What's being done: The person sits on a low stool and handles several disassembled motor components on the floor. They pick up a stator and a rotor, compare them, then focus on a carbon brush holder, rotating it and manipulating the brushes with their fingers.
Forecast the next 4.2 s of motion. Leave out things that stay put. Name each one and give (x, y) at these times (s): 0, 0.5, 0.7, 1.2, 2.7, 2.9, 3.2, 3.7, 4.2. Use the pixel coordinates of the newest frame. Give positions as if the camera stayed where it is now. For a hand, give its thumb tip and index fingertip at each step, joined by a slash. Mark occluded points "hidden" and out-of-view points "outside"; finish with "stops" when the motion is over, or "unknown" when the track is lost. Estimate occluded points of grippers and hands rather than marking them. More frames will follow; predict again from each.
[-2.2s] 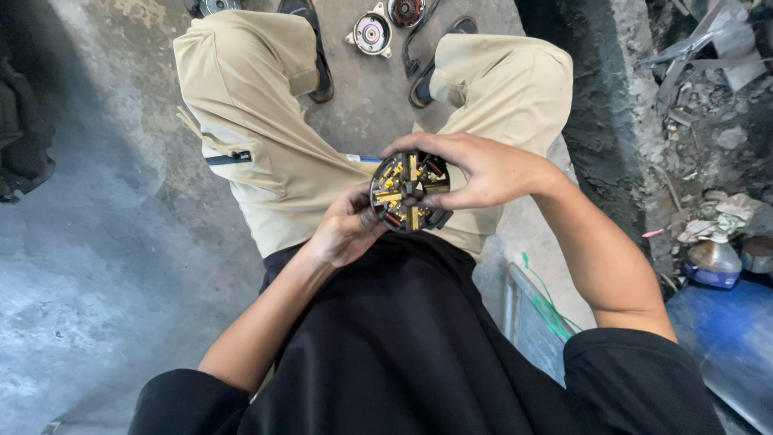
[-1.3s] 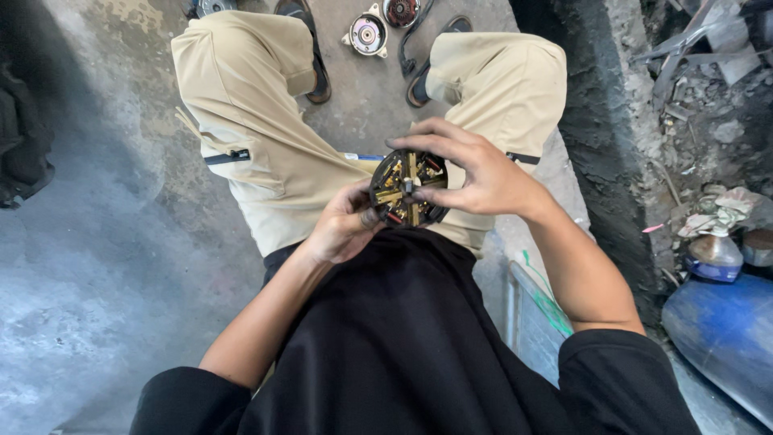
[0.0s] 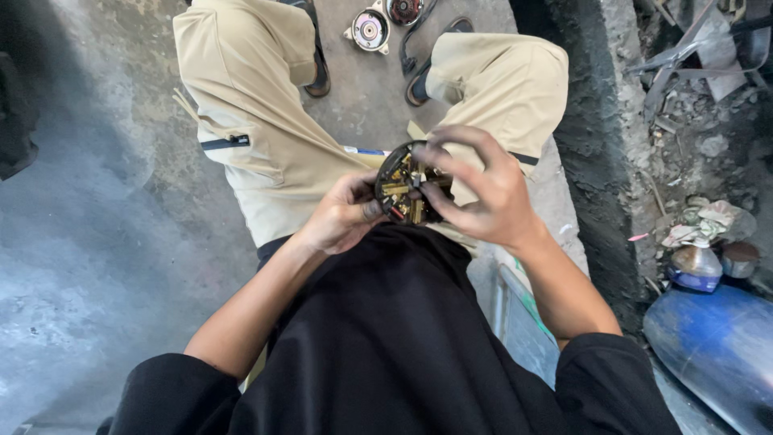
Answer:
round black carbon brush holder: (414, 182) (414, 184) (418, 180) (417, 171) (414, 162) (412, 151) (414, 146) (405, 134) (401, 139)
left hand: (382, 203)/(404, 180) (380, 208)/(402, 180) (386, 205)/(407, 176) (387, 196)/(408, 166) (391, 187)/(412, 156) (404, 187)/(414, 154) (403, 185)/(413, 145) (386, 176)/(402, 136) (389, 184)/(403, 140)
right hand: (427, 185)/(423, 150) (423, 192)/(411, 180) (432, 190)/(418, 171) (432, 176)/(421, 162) (428, 164)/(429, 148) (425, 162)/(437, 147) (427, 144)/(438, 139) (418, 136)/(427, 134) (416, 145)/(428, 127)

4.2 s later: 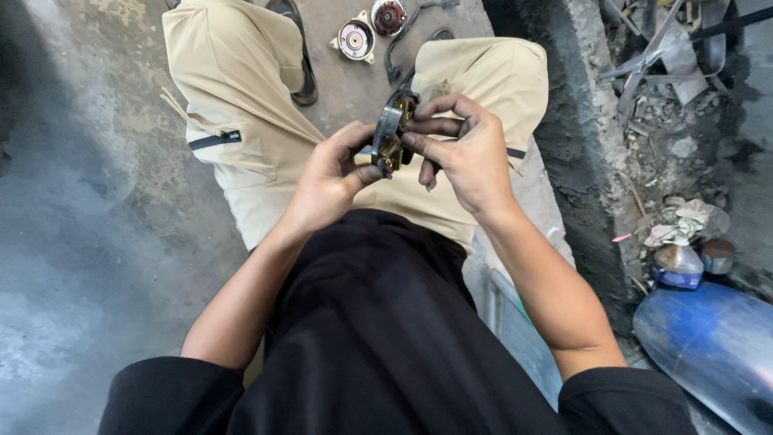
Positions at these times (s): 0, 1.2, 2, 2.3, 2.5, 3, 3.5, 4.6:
round black carbon brush holder: (394, 130) (382, 124) (388, 136) (399, 161) (397, 161) (400, 159) (402, 161) (406, 153)
left hand: (383, 176)/(396, 131) (357, 173)/(378, 126) (360, 177)/(380, 133) (357, 190)/(386, 153) (356, 190)/(383, 158) (374, 190)/(395, 154) (368, 191)/(392, 157) (365, 174)/(393, 149)
right hand: (410, 135)/(421, 117) (393, 121)/(418, 109) (408, 145)/(417, 99) (415, 152)/(402, 112) (414, 158)/(396, 130) (409, 168)/(396, 146) (411, 172)/(394, 142) (413, 149)/(395, 132)

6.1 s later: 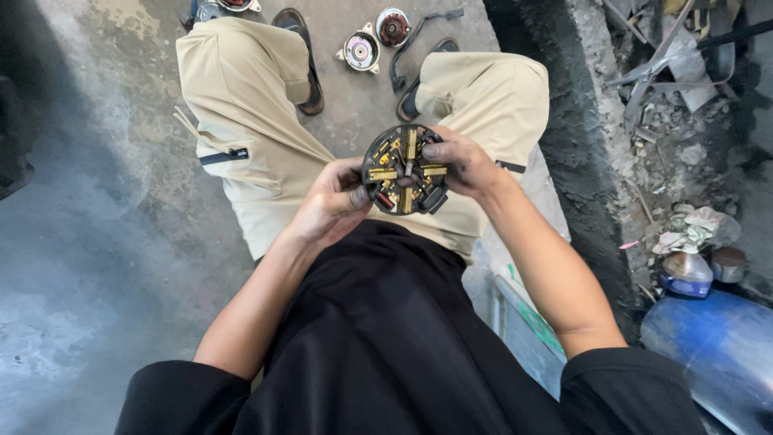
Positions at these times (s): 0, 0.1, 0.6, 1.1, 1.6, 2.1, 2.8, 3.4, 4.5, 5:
round black carbon brush holder: (406, 169) (405, 171) (401, 165) (392, 156) (397, 155) (393, 148) (391, 149) stops
left hand: (365, 195)/(395, 167) (364, 196)/(394, 167) (367, 194)/(386, 161) (357, 186)/(385, 155) (361, 180)/(388, 152) (354, 170)/(384, 147) (349, 168)/(379, 148) (350, 169)/(382, 148) (348, 165)/(373, 148) (341, 166)/(375, 147)
right hand: (428, 152)/(397, 146) (424, 160)/(395, 148) (410, 166)/(397, 152) (405, 155)/(392, 139) (407, 147)/(392, 140) (405, 138)/(394, 139) (401, 139)/(389, 141) (397, 137)/(386, 143) (401, 140)/(382, 134) (405, 134)/(381, 132)

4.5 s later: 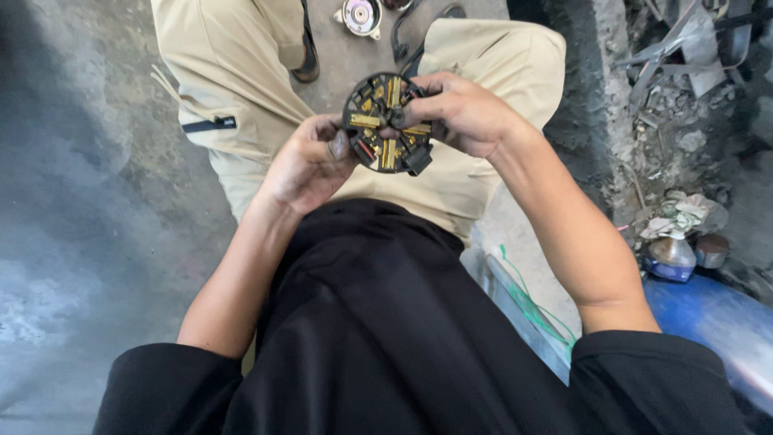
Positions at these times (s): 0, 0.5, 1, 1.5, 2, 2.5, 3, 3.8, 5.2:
round black carbon brush holder: (388, 123) (387, 124) (381, 120) (386, 127) (398, 131) (401, 141) (396, 129) (397, 131) (400, 143)
left hand: (346, 143)/(373, 124) (339, 144)/(375, 124) (333, 141)/(373, 120) (334, 147)/(370, 127) (360, 150)/(392, 126) (359, 154)/(393, 136) (357, 147)/(390, 126) (357, 150)/(390, 129) (376, 176)/(390, 139)
right hand: (403, 117)/(383, 109) (408, 110)/(382, 107) (415, 108)/(387, 110) (450, 126)/(382, 112) (423, 138)/(396, 125) (429, 139)/(395, 116) (413, 131)/(389, 112) (433, 95)/(389, 106) (411, 140)/(396, 122)

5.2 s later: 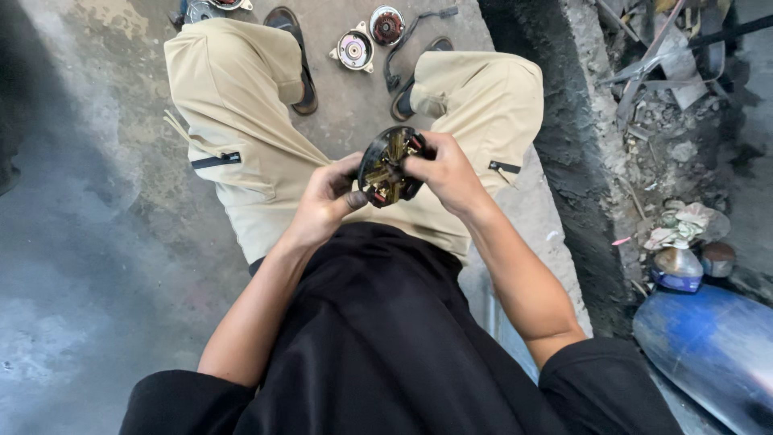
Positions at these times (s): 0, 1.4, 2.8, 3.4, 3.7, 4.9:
round black carbon brush holder: (394, 166) (391, 157) (387, 177) (393, 187) stops
left hand: (373, 197)/(384, 163) (375, 196)/(385, 165) (353, 204)/(381, 169) (359, 212)/(388, 175) (357, 203)/(384, 173) (362, 203)/(386, 168)
right hand: (405, 162)/(390, 147) (408, 152)/(398, 134) (408, 198)/(376, 131) (414, 180)/(394, 150) (415, 191)/(376, 145) (407, 181)/(402, 151)

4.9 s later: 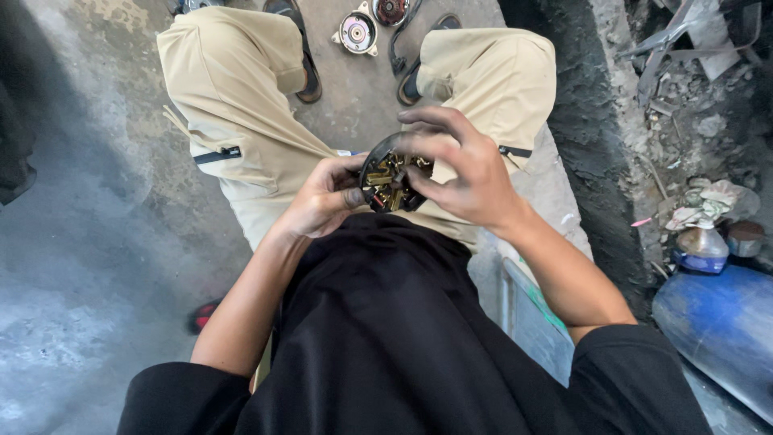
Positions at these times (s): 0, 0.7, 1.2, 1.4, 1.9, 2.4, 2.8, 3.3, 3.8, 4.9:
round black carbon brush holder: (396, 173) (408, 177) (408, 177) (408, 172) (405, 168) (407, 172) (408, 189) (409, 196) (399, 185) (396, 180)
left hand: (365, 196)/(389, 158) (373, 200)/(399, 167) (374, 201)/(403, 169) (375, 198)/(406, 166) (375, 197)/(400, 160) (370, 205)/(402, 165) (368, 216)/(399, 174) (366, 221)/(396, 182) (366, 208)/(389, 172) (362, 197)/(386, 167)
right hand: (410, 172)/(403, 143) (428, 174)/(413, 188) (423, 168)/(416, 144) (425, 166)/(424, 144) (422, 182)/(416, 149) (423, 187)/(426, 131) (425, 203)/(402, 144) (421, 201)/(407, 151) (421, 158)/(395, 143) (418, 173)/(387, 146)

